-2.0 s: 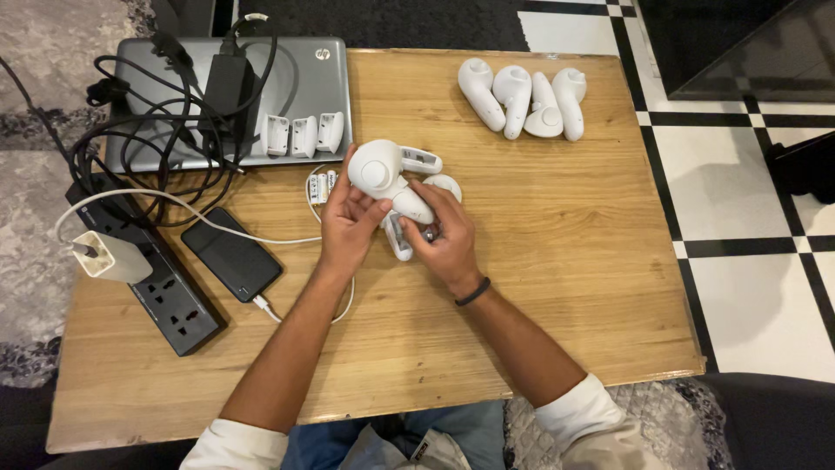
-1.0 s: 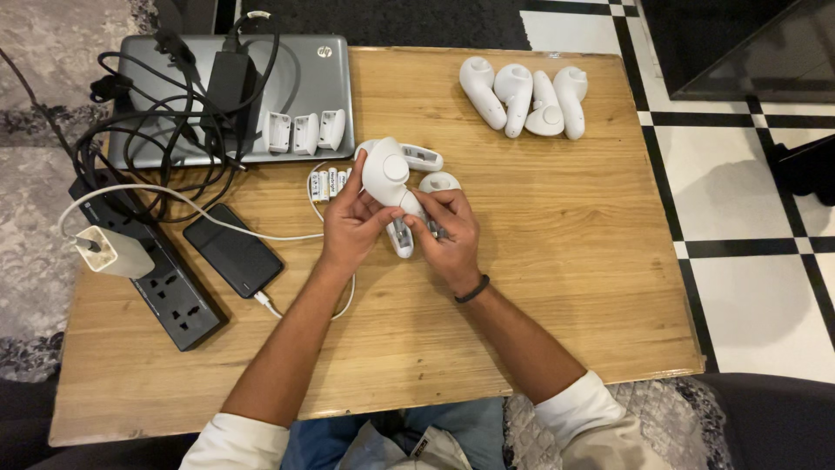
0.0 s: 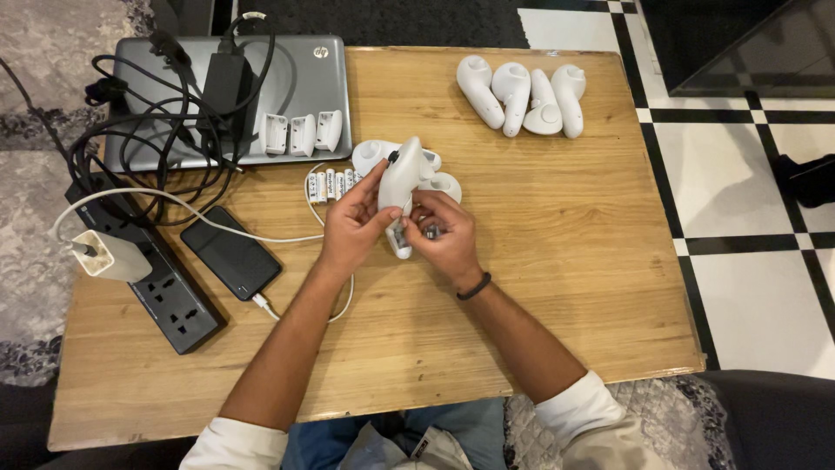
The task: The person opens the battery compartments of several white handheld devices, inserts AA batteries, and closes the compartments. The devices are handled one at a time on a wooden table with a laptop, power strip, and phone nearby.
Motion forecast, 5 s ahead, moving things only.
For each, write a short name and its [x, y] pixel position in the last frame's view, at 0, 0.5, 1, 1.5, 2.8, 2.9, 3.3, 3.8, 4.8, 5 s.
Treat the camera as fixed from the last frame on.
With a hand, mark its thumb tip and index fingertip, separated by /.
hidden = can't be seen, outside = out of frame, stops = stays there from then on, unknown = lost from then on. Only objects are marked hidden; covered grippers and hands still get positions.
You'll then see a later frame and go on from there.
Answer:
white handheld controller: [401, 185] [403, 187] [406, 184] [376, 171] [397, 194] [402, 196] [409, 204] [420, 210] [465, 201] [455, 204]
white handheld controller: [442, 191] [442, 191] [442, 191] [442, 191] [442, 191] [442, 191] [442, 191] [442, 191] [442, 191] [424, 207]
white battery holder cover: [408, 209] [412, 208] [415, 207] [421, 200] [448, 201] [447, 201] [450, 198] [461, 194] [500, 191] [486, 191]
left hand: [398, 210]/[384, 162] [400, 216]/[386, 164] [402, 213]/[386, 162] [374, 196]/[363, 156] [385, 207]/[393, 173] [388, 210]/[396, 177] [394, 218]/[410, 186] [407, 226]/[423, 196] [380, 205]/[389, 165] [377, 204]/[389, 164]
right hand: [405, 221]/[410, 197] [407, 223]/[418, 197] [412, 220]/[420, 195] [430, 208]/[433, 184] [426, 198]/[439, 172] [420, 199]/[432, 167] [419, 202]/[436, 157] [425, 202]/[435, 159] [466, 192]/[481, 162] [455, 194]/[468, 165]

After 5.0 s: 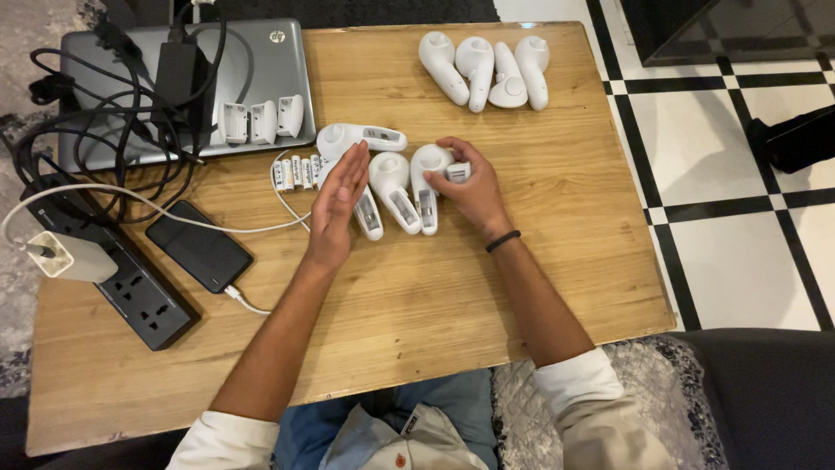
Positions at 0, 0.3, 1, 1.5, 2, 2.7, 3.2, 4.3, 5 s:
white handheld controller: [427, 185] [411, 186] [411, 187] [412, 173] stops
white handheld controller: [393, 189] [377, 189] [362, 186] stops
white battery holder cover: [458, 171] [437, 171] [429, 162] [381, 186] [359, 184] [359, 187] [354, 189] stops
left hand: [344, 188]/[354, 147] [339, 188]/[351, 149] [351, 189]/[352, 152] [380, 218]/[364, 169] [345, 194]/[353, 164] [350, 187]/[352, 162] [352, 190]/[348, 157] [361, 199]/[356, 171] [361, 199]/[357, 174]
right hand: [426, 176]/[438, 145] [408, 175]/[419, 145] [410, 159]/[412, 143] [378, 201]/[381, 142] [356, 211]/[382, 162] [350, 221]/[371, 175] [356, 213]/[363, 172] [365, 215]/[362, 174] [365, 219]/[365, 172]

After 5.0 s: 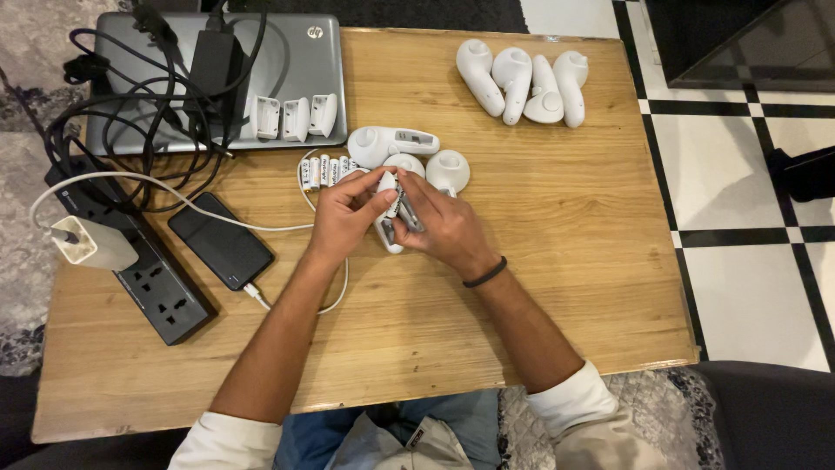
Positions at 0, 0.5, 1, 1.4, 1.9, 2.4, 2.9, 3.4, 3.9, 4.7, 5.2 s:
white battery holder cover: [389, 192] [387, 188] [389, 183] [387, 181] [338, 168] [348, 169] [349, 171] [323, 162] [312, 155] [251, 147] [255, 149]
white AA battery: [395, 197] [371, 285] [371, 285] [371, 285] [371, 285] [371, 280] [363, 270] [360, 258] [349, 210] [288, 192] [252, 181]
left hand: [393, 196]/[390, 171] [385, 188]/[387, 169] [387, 184]/[388, 163] [382, 180]/[384, 162] [330, 156]/[336, 140] [340, 157]/[346, 145] [342, 160]/[347, 147] [313, 148]/[318, 133] [301, 144]/[307, 131] [233, 135]/[240, 124] [239, 136]/[246, 125]
right hand: [396, 217]/[404, 171] [405, 205]/[397, 168] [402, 206]/[400, 163] [394, 206]/[396, 162] [378, 254]/[374, 237] [381, 290]/[377, 258] [377, 271]/[377, 256] [382, 264]/[384, 250] [367, 221]/[374, 205] [283, 182]/[286, 174] [289, 184]/[296, 187]

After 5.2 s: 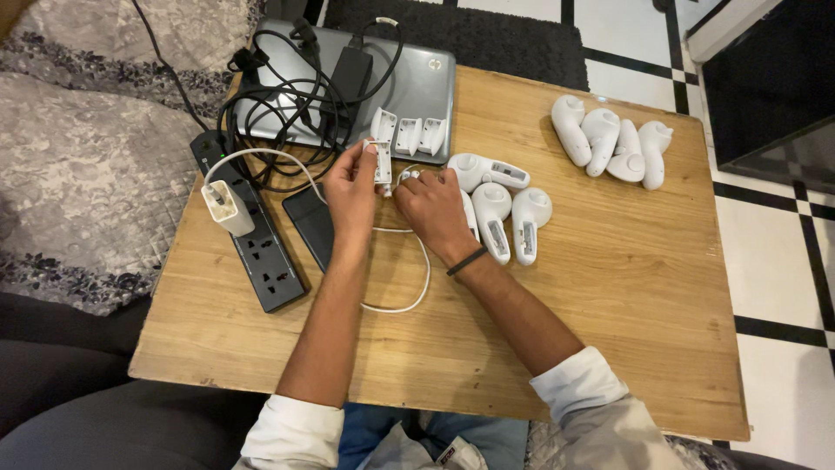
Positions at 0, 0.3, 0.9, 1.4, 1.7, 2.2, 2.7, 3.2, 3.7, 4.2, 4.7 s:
white battery holder cover: [380, 162] [382, 164] [419, 177] [456, 196] [477, 170] [458, 141] [442, 138] [445, 138] [443, 139] [455, 157] [458, 187]
left hand: [370, 149]/[375, 140] [371, 151]/[375, 143] [413, 164]/[415, 156] [445, 184]/[444, 174] [434, 176]/[437, 162] [409, 166]/[416, 156] [403, 163]/[409, 152] [402, 161]/[412, 151] [401, 162]/[413, 153] [419, 171]/[417, 151] [445, 191]/[444, 166]
right hand: [398, 198]/[404, 202] [394, 203]/[402, 201] [435, 210]/[443, 174] [449, 221]/[464, 168] [467, 195]/[489, 141] [448, 162]/[466, 110] [436, 162]/[451, 107] [452, 173]/[471, 125] [437, 167]/[446, 120] [446, 188]/[467, 124] [450, 214]/[473, 159]

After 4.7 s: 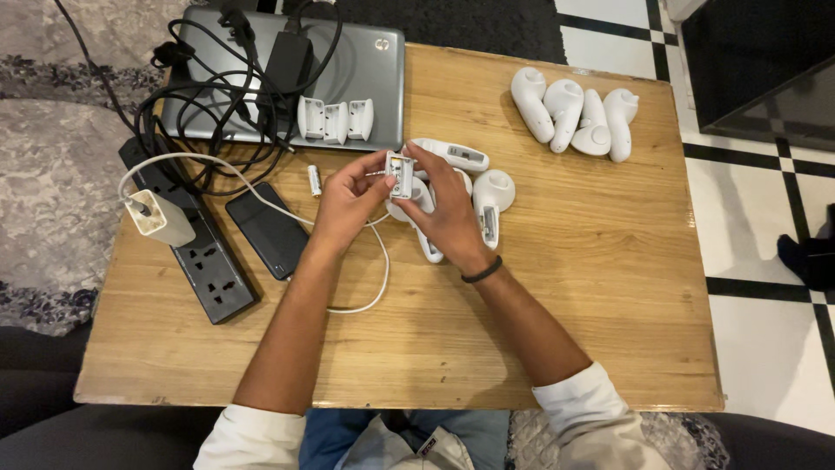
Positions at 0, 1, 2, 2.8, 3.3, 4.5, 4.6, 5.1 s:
white handheld controller: [462, 184] [462, 184] [462, 184] [462, 184] [463, 209] [450, 202] stops
white battery holder cover: [399, 175] [405, 190] [400, 180] [392, 173] [407, 193] [315, 145] stops
white AA battery: hidden hidden hidden [447, 239] [445, 239] [376, 187] [355, 185] [328, 179]
left hand: [390, 179]/[389, 153] [400, 195]/[401, 163] [394, 185]/[393, 158] [388, 175]/[385, 152] [403, 193]/[405, 170] [307, 145]/[303, 127] [301, 142]/[295, 124] [300, 143]/[296, 124]
right hand: [394, 204]/[410, 144] [403, 215]/[411, 173] [400, 210]/[407, 191] [447, 227]/[444, 202] [456, 259]/[443, 227] [381, 208]/[376, 167] [360, 208]/[351, 167] [334, 201]/[334, 165]

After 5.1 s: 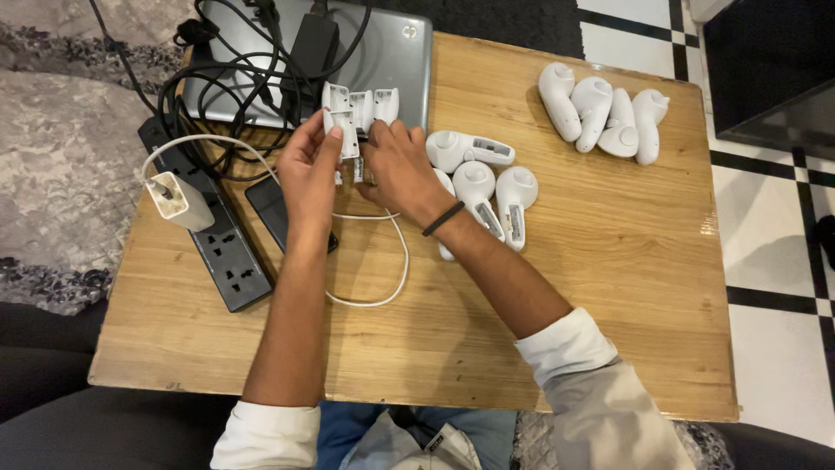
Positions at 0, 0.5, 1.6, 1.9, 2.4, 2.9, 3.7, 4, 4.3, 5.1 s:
white battery holder cover: [342, 133] [356, 137] [433, 170] [435, 129] [411, 113] stops
left hand: [334, 131]/[329, 110] [350, 134]/[346, 115] [423, 163]/[424, 143] [376, 147]/[380, 117] [343, 144]/[363, 115] [346, 143]/[370, 118] [424, 166]/[435, 146] [426, 168]/[435, 147] [429, 168]/[437, 145] [485, 158]/[492, 136]
right hand: [363, 192]/[365, 155] [384, 192]/[380, 150] [435, 200]/[448, 150] [436, 159]/[444, 109] [411, 137]/[417, 92] [418, 139]/[424, 90] [507, 201]/[527, 162] [504, 202]/[522, 164] [516, 194]/[538, 160] [569, 133]/[591, 101]

